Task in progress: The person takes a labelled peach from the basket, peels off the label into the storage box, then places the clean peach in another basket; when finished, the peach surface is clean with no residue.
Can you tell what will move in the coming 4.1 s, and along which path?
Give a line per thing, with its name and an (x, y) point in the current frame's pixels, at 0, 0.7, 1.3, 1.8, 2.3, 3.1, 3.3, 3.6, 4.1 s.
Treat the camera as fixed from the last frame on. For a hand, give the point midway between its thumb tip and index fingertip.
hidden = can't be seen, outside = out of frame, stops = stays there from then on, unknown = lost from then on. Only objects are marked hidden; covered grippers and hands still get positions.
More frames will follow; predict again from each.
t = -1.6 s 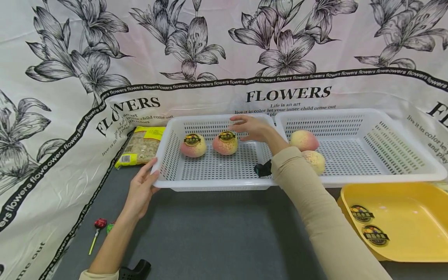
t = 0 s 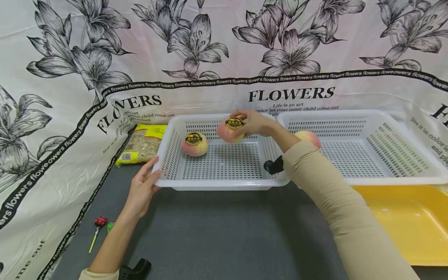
pink and yellow peach: (231, 131) (247, 178) (258, 230) stops
round black and gold label: (234, 123) (259, 169) (266, 225) (267, 222) (267, 222) (267, 221) (268, 222) (269, 222) (268, 214)
left hand: (164, 162) (164, 162) (164, 161) (158, 156) (213, 162) (265, 220) stops
right hand: (235, 127) (254, 173) (261, 225) (263, 223) (263, 222) (278, 208) (283, 208) (278, 211) (278, 207)

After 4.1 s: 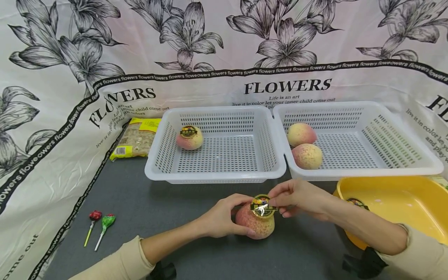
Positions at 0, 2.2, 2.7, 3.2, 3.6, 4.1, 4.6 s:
round black and gold label: (262, 207) (386, 208) stops
left hand: (258, 215) (259, 217) (258, 216) (258, 216) (257, 215) (206, 147) (147, 139)
right hand: (273, 200) (394, 199) (339, 198) (276, 205) (260, 210) (260, 211) unknown

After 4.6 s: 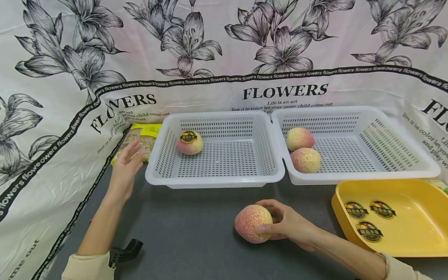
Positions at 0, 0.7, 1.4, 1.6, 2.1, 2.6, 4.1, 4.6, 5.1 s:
pink and yellow peach: (254, 224) (254, 224) (288, 180) (313, 141) (334, 126) (332, 138) (329, 142) stops
left hand: (148, 143) (162, 161) stops

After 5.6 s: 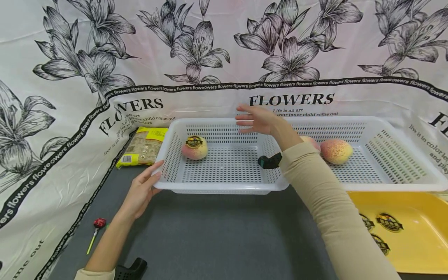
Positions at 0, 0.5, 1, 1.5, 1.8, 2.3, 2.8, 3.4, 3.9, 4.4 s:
pink and yellow peach: (195, 149) (195, 149) (195, 148) (195, 148) (195, 146) (200, 133) (237, 168) (255, 225) (260, 227) (259, 227)
round black and gold label: (194, 142) (194, 142) (194, 141) (194, 141) (195, 140) (202, 125) (244, 161) (260, 220) stops
right hand: (242, 108) (217, 122) (197, 141) (197, 144) (198, 143) (205, 131) (241, 166) (258, 222) (263, 224) (264, 224)

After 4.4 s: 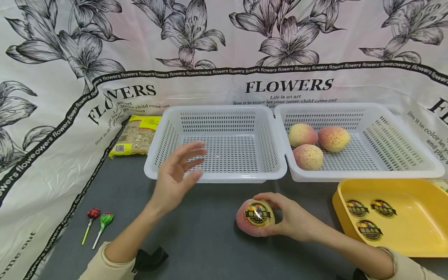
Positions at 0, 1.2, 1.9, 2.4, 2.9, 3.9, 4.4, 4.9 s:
round black and gold label: (258, 213) (262, 212) (262, 213) (261, 213) (281, 206) (402, 228) (404, 233) (406, 238)
left hand: (205, 157) (262, 213) stops
right hand: (260, 214) (278, 192) (267, 202) (266, 204) (285, 196) (397, 218) unknown

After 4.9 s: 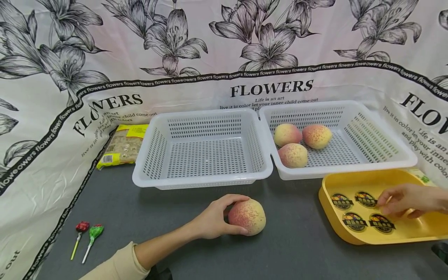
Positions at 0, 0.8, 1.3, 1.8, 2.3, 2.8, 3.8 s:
left hand: (251, 214) (251, 214) (251, 214) (219, 171) (149, 143) (147, 158) unknown
right hand: (378, 205) (288, 187) (252, 203) (250, 206) stops

